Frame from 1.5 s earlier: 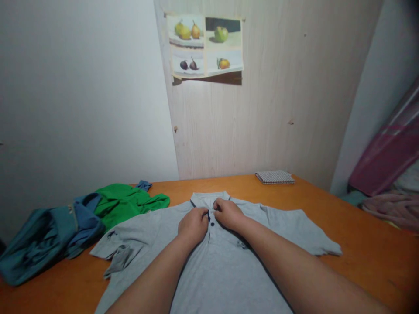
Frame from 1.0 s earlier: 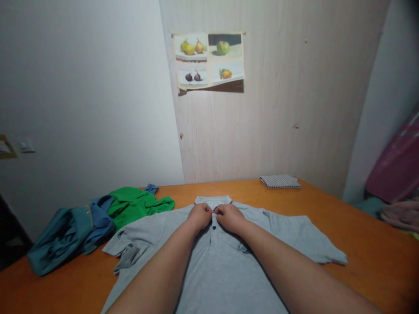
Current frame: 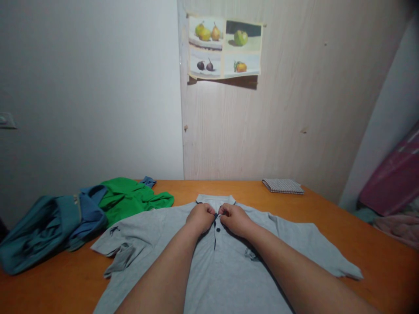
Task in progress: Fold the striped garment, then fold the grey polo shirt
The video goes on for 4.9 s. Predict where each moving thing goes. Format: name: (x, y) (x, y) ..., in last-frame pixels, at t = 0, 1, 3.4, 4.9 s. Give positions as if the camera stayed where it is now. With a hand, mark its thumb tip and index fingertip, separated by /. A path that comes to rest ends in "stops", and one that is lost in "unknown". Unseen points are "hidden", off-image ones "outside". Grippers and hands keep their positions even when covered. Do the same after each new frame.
right hand: (224, 219)/(220, 217) (221, 213)/(222, 214) (219, 215)/(219, 214) (219, 216)/(221, 208)

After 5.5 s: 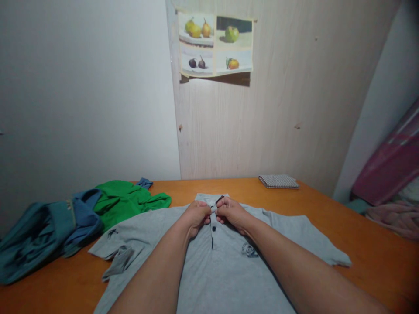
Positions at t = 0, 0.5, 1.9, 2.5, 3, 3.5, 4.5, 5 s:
left hand: (215, 214)/(210, 212) (214, 213)/(209, 209) (213, 212)/(207, 209) (212, 212)/(208, 210) (212, 211)/(208, 210) (215, 210)/(208, 206) (199, 203)/(199, 200) (201, 207)/(203, 207)
right hand: (216, 213)/(218, 206) (216, 211)/(219, 205) (218, 213)/(215, 212) (214, 212)/(216, 210) (215, 212)/(217, 209) (213, 208)/(218, 211) (225, 198)/(227, 201) (231, 201)/(231, 206)

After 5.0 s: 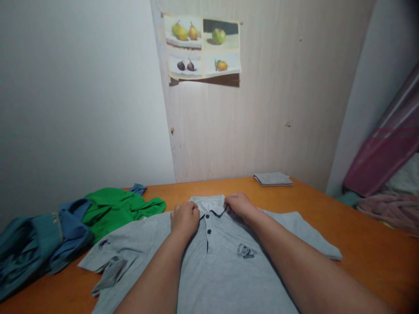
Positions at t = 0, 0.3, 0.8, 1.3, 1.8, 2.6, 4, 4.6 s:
left hand: (196, 210)/(198, 210) (209, 206)/(209, 213) (207, 215)/(208, 216) (209, 210)/(209, 211) (176, 208)/(177, 203) (188, 205)/(190, 201) (195, 210)/(197, 211) (196, 214)/(199, 210)

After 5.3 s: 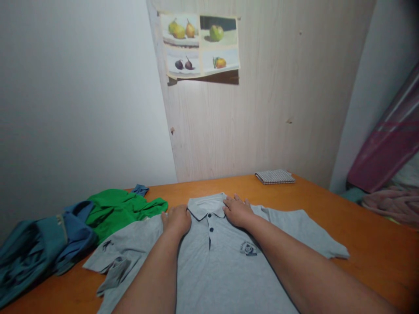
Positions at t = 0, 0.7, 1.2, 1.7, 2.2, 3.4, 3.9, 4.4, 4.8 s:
grey polo shirt: (214, 269) (218, 271) (219, 271) (219, 270) (224, 273) (221, 270) (216, 266) (216, 256) (215, 235)
left hand: (186, 212)/(188, 210) (227, 227)/(227, 215) (227, 226)/(226, 213) (227, 226)/(226, 213) (226, 224)/(224, 211) (179, 201)/(180, 201) (174, 214)/(175, 215) (181, 198)/(181, 199) (185, 184)/(183, 179)

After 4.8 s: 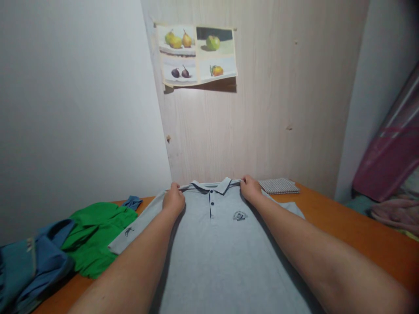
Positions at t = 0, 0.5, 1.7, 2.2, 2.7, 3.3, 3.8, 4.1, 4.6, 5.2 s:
grey polo shirt: (215, 255) (218, 250) (209, 277) (209, 277) (209, 277) (209, 277) (209, 277) (209, 277) (209, 277) (212, 269)
green garment: (97, 233) (97, 233) (94, 230) (103, 228) (94, 230) (106, 227) (102, 229) (99, 231) (89, 236) (82, 236)
left hand: (181, 196)/(179, 190) (190, 210)/(186, 205) (137, 252)/(139, 239) (104, 216)/(106, 213) (31, 228)/(27, 224) (122, 238)/(121, 238) unknown
right hand: (243, 185)/(241, 183) (233, 201)/(233, 201) (218, 230)/(215, 228) (217, 245)/(213, 241) (216, 245)/(213, 243) (217, 246)/(213, 243) (216, 246)/(214, 244) (217, 246)/(214, 242) (217, 246)/(214, 244) (216, 244)/(213, 246)

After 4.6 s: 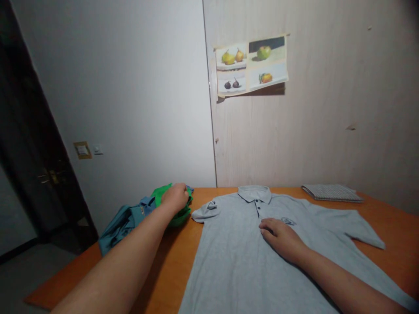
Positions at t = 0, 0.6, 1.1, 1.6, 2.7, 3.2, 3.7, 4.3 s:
grey polo shirt: (260, 251) (262, 246) (262, 245) (261, 243) (265, 249) (265, 249) (266, 247) (263, 248)
left hand: (185, 194)/(186, 194) (196, 207)/(197, 207) (195, 203)/(196, 201) (195, 205)/(197, 202) (229, 221)/(221, 215) (229, 224)/(220, 213) stops
right hand: (264, 231)/(259, 230) (263, 229)/(260, 231) (263, 230)/(260, 231) (263, 229)/(260, 231) (262, 228)/(258, 229) (278, 228)/(272, 226) (349, 227)/(346, 225) (325, 223)/(325, 218)

